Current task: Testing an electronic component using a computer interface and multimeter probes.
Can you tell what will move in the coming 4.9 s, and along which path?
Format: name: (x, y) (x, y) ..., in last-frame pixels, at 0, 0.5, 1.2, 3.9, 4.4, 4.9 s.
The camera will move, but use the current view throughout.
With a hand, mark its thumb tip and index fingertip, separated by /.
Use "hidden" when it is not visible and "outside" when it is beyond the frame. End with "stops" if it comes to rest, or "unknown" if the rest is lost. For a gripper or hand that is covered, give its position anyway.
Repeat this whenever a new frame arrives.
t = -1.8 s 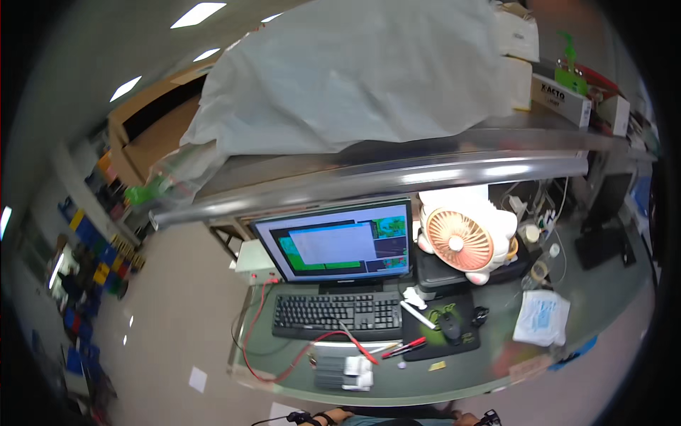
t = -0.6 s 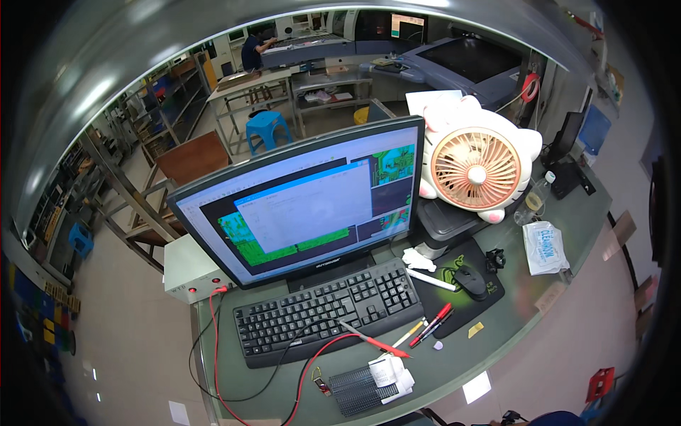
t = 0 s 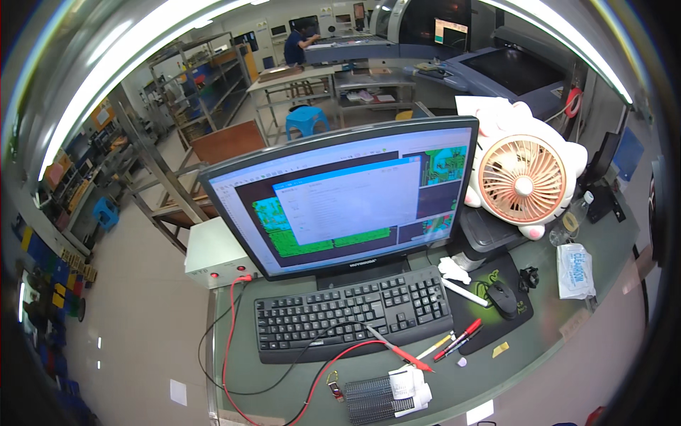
left hand: outside outside (324, 399)/(333, 391) unknown
right hand: outside (486, 421)/(485, 422) (462, 418)/(468, 413) (443, 400)/(444, 395) (443, 401)/(444, 397) (437, 402)/(439, 399)

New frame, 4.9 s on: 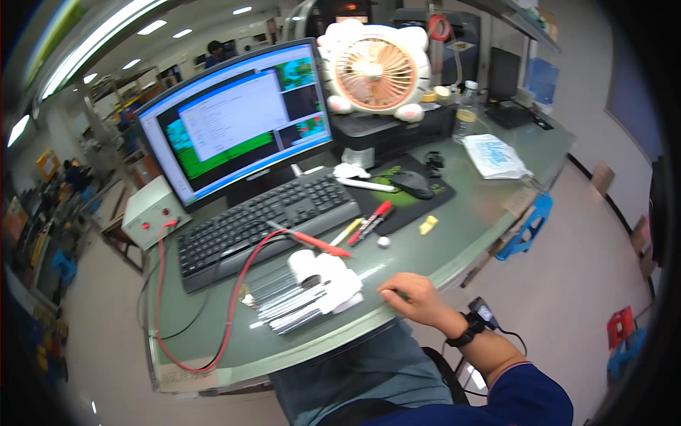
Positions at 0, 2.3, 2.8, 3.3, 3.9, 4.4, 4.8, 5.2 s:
small red USB drive with key ring: (249, 300) (249, 300) (249, 300) (249, 300) (267, 298) (126, 330) (171, 375) (208, 368)
right hand: (386, 294)/(387, 291) (396, 290)/(396, 287) (395, 288)/(395, 285) (324, 305)/(318, 287) (341, 316)/(331, 297) (357, 304)/(345, 288) (364, 286)/(354, 264) (370, 270)/(368, 243)

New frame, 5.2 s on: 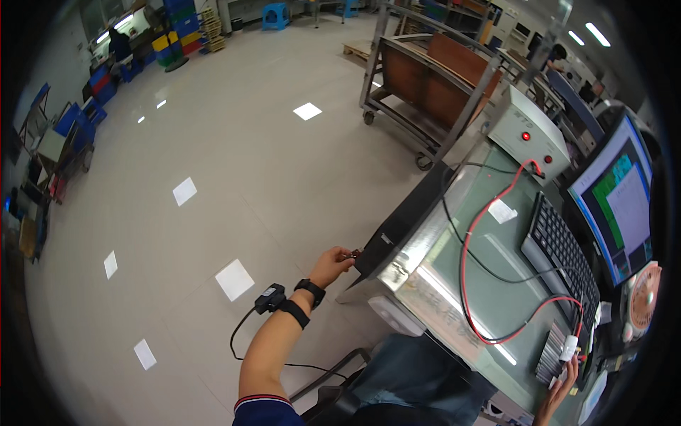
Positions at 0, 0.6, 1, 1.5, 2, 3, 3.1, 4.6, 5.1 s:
small red USB drive with key ring: (352, 255) (367, 254) (370, 254) hidden hidden hidden hidden hidden hidden
left hand: (352, 261)/(350, 255) (368, 258)/(366, 255) (371, 256)/(368, 255) (374, 254)/(370, 254) (369, 254)/(368, 254) (373, 258)/(371, 257) (373, 258)/(371, 257) (344, 240)/(354, 228) (342, 234)/(349, 227)
right hand: (561, 378)/(571, 361) (559, 376)/(575, 360) (561, 375)/(574, 360) (563, 375)/(573, 361) (563, 376)/(572, 362) (562, 377)/(571, 362) (562, 376)/(571, 361) (544, 379)/(558, 364) (541, 380)/(557, 365)

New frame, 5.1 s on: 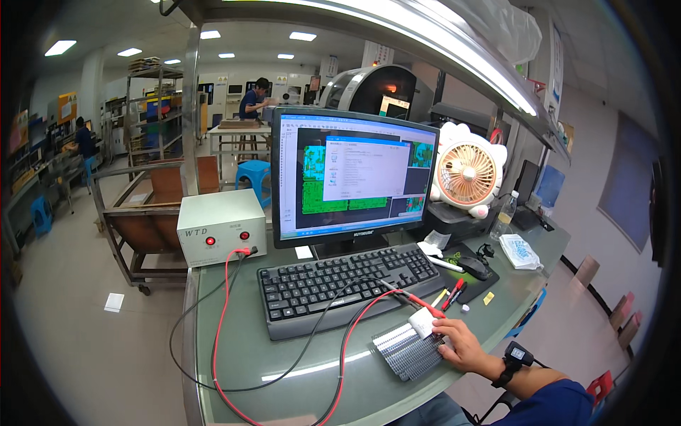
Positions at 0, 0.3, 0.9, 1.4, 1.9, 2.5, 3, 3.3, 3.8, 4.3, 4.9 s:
left hand: (200, 409)/(197, 400) (196, 410)/(194, 402) outside outside outside outside outside outside outside outside outside
right hand: (439, 349)/(436, 330) (439, 350)/(435, 331) (465, 296)/(467, 279) (464, 277)/(467, 264) stops

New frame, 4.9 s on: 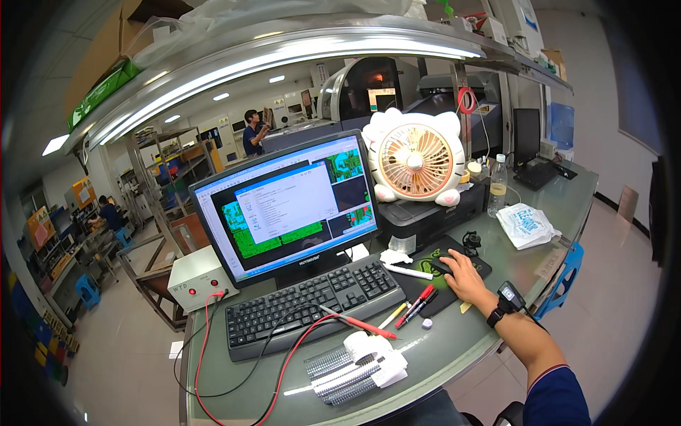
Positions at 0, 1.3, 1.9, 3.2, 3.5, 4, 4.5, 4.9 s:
black computer mouse: (445, 266) (444, 268) (448, 248) hidden hidden hidden hidden hidden
left hand: outside outside outside (262, 419)/(269, 422) (262, 421)/(268, 418) (265, 418)/(274, 415) stops
right hand: (447, 278)/(444, 259) (446, 280)/(445, 256) (466, 248)/(463, 233) (468, 264)/(476, 249) (468, 269)/(475, 253) (483, 250)/(486, 232) (485, 251)/(487, 232) (477, 265)/(481, 243)

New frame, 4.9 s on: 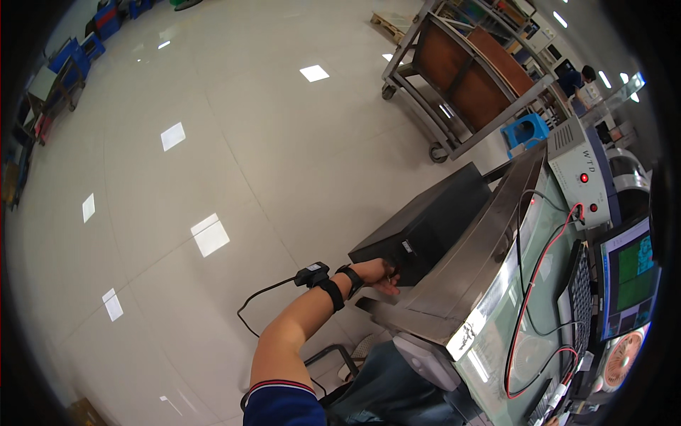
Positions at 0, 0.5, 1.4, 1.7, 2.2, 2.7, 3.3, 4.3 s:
left hand: (391, 268)/(394, 278) (395, 268)/(398, 278) (341, 257)/(340, 257) (330, 209)/(328, 220) (637, 307)/(611, 326) (603, 303)/(595, 304) (596, 305)/(594, 304) (595, 305)/(590, 310)
right hand: (554, 417)/(565, 414) (554, 418)/(563, 416) (549, 414)/(555, 413) (557, 414)/(564, 414) (562, 397)/(567, 395) (559, 398)/(565, 396) (560, 400)/(565, 396) (551, 401)/(566, 396)

